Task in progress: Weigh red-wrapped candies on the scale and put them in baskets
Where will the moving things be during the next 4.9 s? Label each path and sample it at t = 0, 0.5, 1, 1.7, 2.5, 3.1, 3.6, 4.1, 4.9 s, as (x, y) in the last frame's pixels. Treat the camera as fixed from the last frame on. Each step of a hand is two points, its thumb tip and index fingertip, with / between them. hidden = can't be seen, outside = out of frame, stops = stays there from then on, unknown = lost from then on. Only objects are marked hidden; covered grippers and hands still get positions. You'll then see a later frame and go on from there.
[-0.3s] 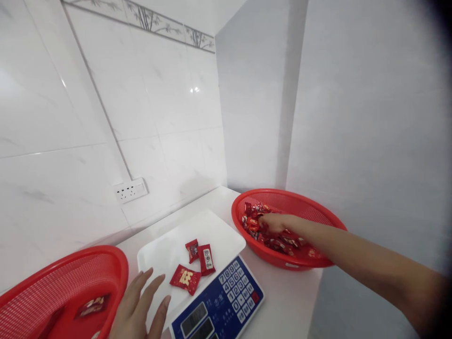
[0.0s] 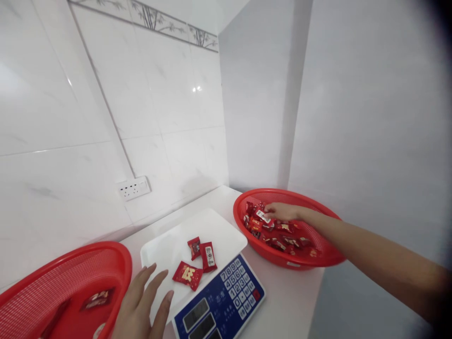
small dark red candy: (194, 248) (194, 248) (194, 248) (194, 248) (188, 257) (186, 252) stops
red candy with white label: (264, 217) (203, 236) (223, 264) (220, 255) (221, 254) (222, 253) (219, 255) (216, 255) (210, 256)
right hand: (263, 217)/(271, 220) (205, 236)/(211, 236) (200, 231)/(206, 234) (218, 256)/(212, 252) (194, 265)/(189, 257) (199, 233)/(197, 237) (213, 263)/(204, 242) (195, 295)/(186, 292) (267, 220)/(261, 216)

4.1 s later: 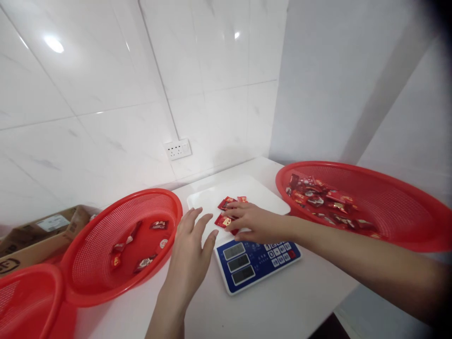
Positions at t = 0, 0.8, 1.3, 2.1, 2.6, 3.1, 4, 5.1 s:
red candy with gold characters: (225, 222) (225, 222) (225, 222) (225, 222) (225, 222) (225, 222) (225, 222) (234, 218)
left hand: (213, 229)/(212, 215) (213, 230)/(212, 216) (215, 230)/(213, 216) (214, 230)/(212, 217) (211, 229)/(211, 215) (212, 230)/(212, 216) (207, 227)/(206, 214) (249, 220)/(240, 199)
right hand: (236, 236)/(227, 233) (318, 192)/(311, 187) unknown

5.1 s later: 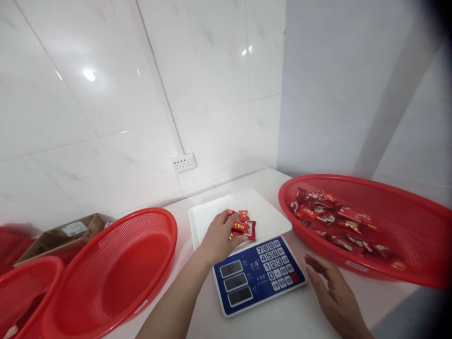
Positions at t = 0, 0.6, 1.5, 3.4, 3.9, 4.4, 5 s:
long red candy with yellow print: (241, 227) (232, 219) (151, 254) hidden hidden hidden hidden
handful of red candies: hidden hidden hidden hidden hidden (304, 214) (251, 204)
left hand: (245, 237)/(238, 214) (238, 221)/(232, 216) (212, 223)/(205, 209) (211, 237)/(208, 221) unknown
right hand: (308, 267)/(306, 255) (310, 268)/(305, 257) (311, 268)/(305, 258) (356, 261)/(332, 235) (334, 230)/(316, 217) (315, 226)/(300, 216) (256, 212)/(247, 202)

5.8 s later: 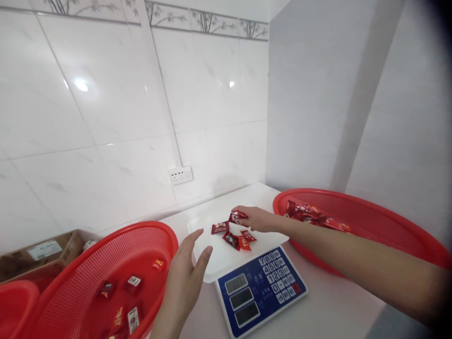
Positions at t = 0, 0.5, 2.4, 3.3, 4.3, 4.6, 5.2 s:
red candy with black-and-white emblem: hidden hidden (318, 206) (242, 234) stops
right hand: (239, 222)/(231, 215) (243, 217)/(233, 218) (318, 209)/(315, 209) (231, 225)/(226, 216) (234, 224)/(232, 228) (241, 227)/(236, 225) (249, 240)/(242, 237)

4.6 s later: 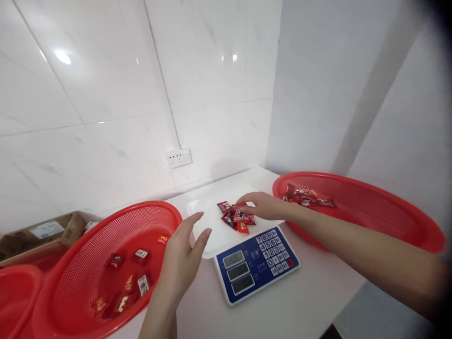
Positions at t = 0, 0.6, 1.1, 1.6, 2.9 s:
right hand: (240, 208)/(234, 207) (247, 220)/(240, 217) (246, 225)/(238, 216) (248, 221)/(246, 223) unknown

